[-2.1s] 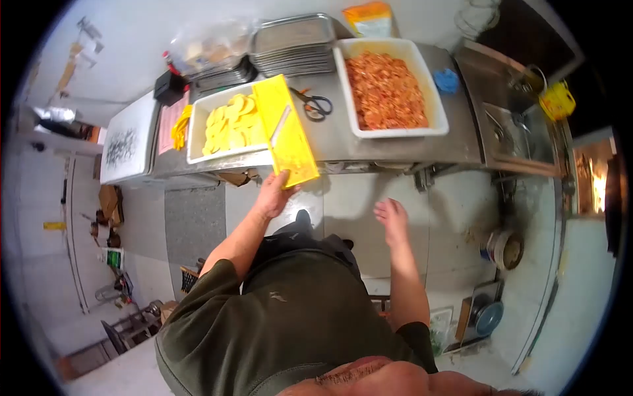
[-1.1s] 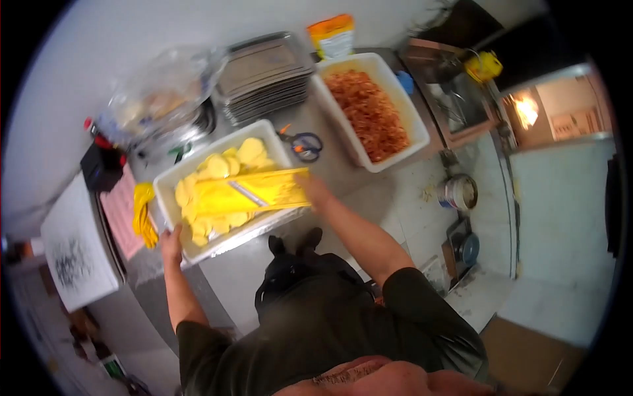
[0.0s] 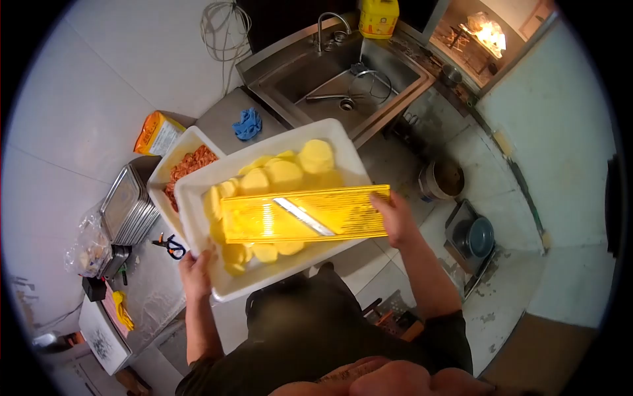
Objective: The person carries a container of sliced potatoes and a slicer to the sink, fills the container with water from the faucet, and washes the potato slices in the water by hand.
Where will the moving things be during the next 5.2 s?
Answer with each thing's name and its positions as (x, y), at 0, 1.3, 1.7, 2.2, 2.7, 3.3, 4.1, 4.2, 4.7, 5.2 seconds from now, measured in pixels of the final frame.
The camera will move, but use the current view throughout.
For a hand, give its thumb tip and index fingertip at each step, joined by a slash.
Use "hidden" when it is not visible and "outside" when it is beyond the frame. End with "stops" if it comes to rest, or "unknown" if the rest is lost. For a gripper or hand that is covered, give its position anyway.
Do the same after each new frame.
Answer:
yellow mandoline slicer: (305, 215) (354, 88) (348, 95) (343, 74) (342, 72) (339, 81) (336, 83) (337, 85) (341, 77) (334, 67)
white plastic potato container: (275, 206) (342, 98) (336, 106) stops
pile of potato slices: (272, 198) (337, 105) (333, 112) stops
left hand: (207, 250)/(208, 243) (326, 106)/(325, 110) (319, 117)/(318, 127) (315, 102)/(310, 111) (316, 100)/(324, 105) (313, 101)/(319, 103) (311, 105)/(318, 110) (311, 108)/(317, 113) (313, 97)/(320, 101) (331, 108)/(336, 112)
right hand: (373, 195)/(365, 193) (371, 69)/(369, 74) (364, 78)/(363, 83) (353, 55)/(351, 58) (349, 46)/(347, 51) (318, 37)/(315, 40) (324, 38)/(321, 37) (324, 38)/(320, 38) (355, 54)/(353, 59) (343, 40)/(344, 46)

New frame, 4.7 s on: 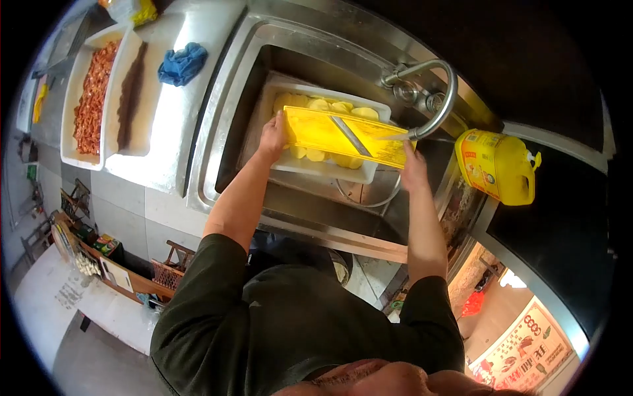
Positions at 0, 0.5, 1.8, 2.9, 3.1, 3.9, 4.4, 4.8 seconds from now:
yellow mandoline slicer: (347, 136) (358, 119) (380, 172) (372, 172) (374, 179) (322, 206) (295, 135) (294, 124)
left hand: (281, 112)/(291, 120) (268, 151)/(273, 157) (261, 176)/(264, 181) (267, 181)/(265, 178) (258, 184)/(256, 184) (174, 186)/(181, 189) (145, 202)/(153, 200) (139, 197)/(146, 195)
right hand: (405, 142)/(397, 140) (420, 118)/(413, 120) (410, 185)/(417, 185) (405, 198)/(418, 195) (409, 191)/(421, 187) (383, 232)/(386, 232) (337, 173)/(331, 169) (331, 171)/(330, 166)

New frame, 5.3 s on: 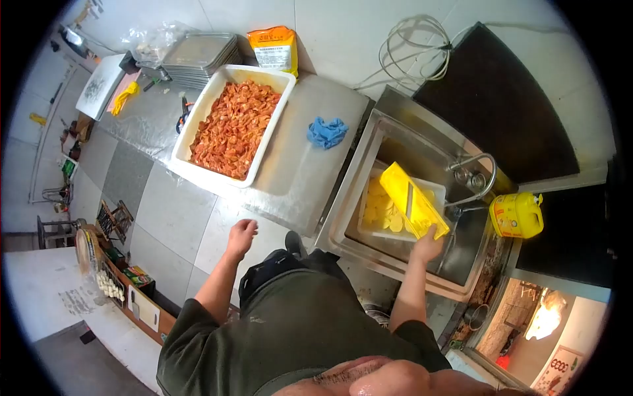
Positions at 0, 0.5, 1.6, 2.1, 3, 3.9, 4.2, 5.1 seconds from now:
yellow mandoline slicer: (413, 201) (359, 89) (331, 82) stops
left hand: (254, 222)/(255, 225) (222, 264)/(223, 267) (231, 239)/(232, 242) (329, 183)/(328, 179) (375, 140)/(373, 123) (370, 215)/(367, 207) (370, 214)/(367, 207) (365, 207)/(359, 187)
right hand: (436, 225)/(435, 225) (385, 102)/(390, 106) (381, 158)/(381, 158) (413, 291)/(408, 293) (437, 295)/(436, 297) (464, 173)/(466, 165) (456, 199)/(458, 196) (406, 216)/(415, 204)

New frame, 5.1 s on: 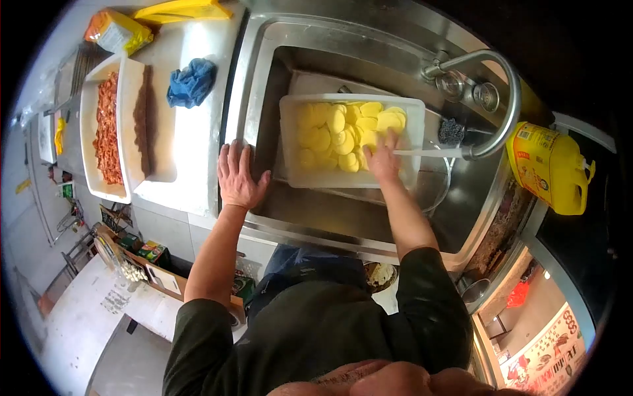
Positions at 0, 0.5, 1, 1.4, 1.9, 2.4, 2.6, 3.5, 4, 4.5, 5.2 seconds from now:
pile of potato slices: (348, 136) (343, 146) (340, 144) (344, 144) (341, 150) (342, 147) (346, 150) (340, 147) (339, 145) (340, 145) (344, 144)
right hand: (365, 149)/(378, 129) (368, 149)/(384, 134) (332, 154)/(334, 132) (296, 141)/(294, 123) (352, 140)/(354, 127) (316, 130)/(329, 112) (304, 136)/(313, 121) (333, 149)/(339, 140) (345, 174)/(350, 146) (335, 146)/(347, 129) (326, 154)/(323, 133)

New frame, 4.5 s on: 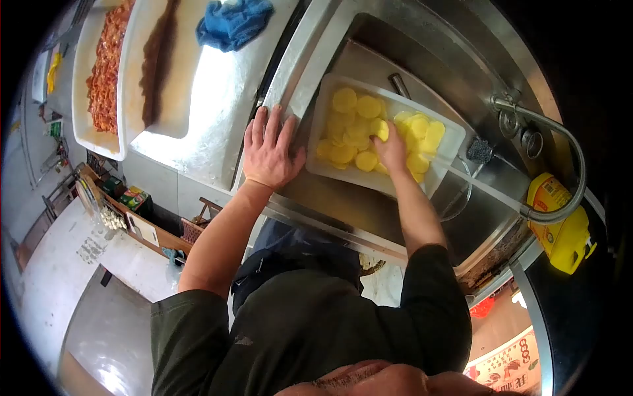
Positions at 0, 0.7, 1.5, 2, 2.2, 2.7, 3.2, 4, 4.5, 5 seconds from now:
right hand: (373, 134)/(390, 119) (361, 138)/(364, 116) (352, 143)/(354, 128) (409, 128)/(411, 137) (390, 144)/(399, 135) (384, 151)/(398, 138) (383, 153)/(391, 138) (396, 143)/(401, 147) (386, 138)/(400, 117) (386, 153)/(396, 131)

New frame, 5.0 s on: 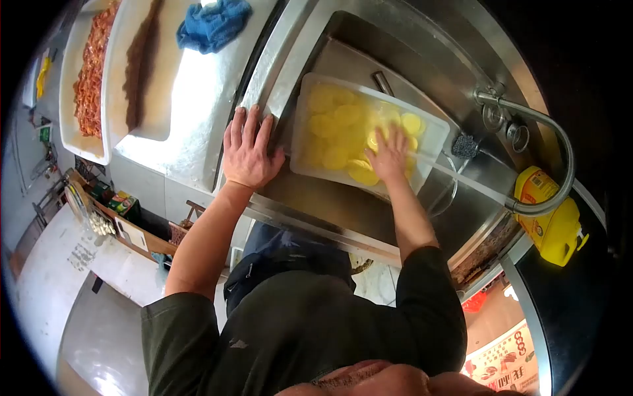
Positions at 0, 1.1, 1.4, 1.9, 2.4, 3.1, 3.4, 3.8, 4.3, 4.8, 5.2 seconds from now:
right hand: (368, 151)/(378, 128) (377, 143)/(384, 134) (372, 172)/(397, 152) (373, 155)/(397, 146) (388, 129)/(396, 131) (380, 139)/(385, 136) (382, 131)/(393, 139) (388, 126)/(389, 123) (350, 131)/(373, 116) (368, 140)/(391, 126) (365, 123)/(376, 117)

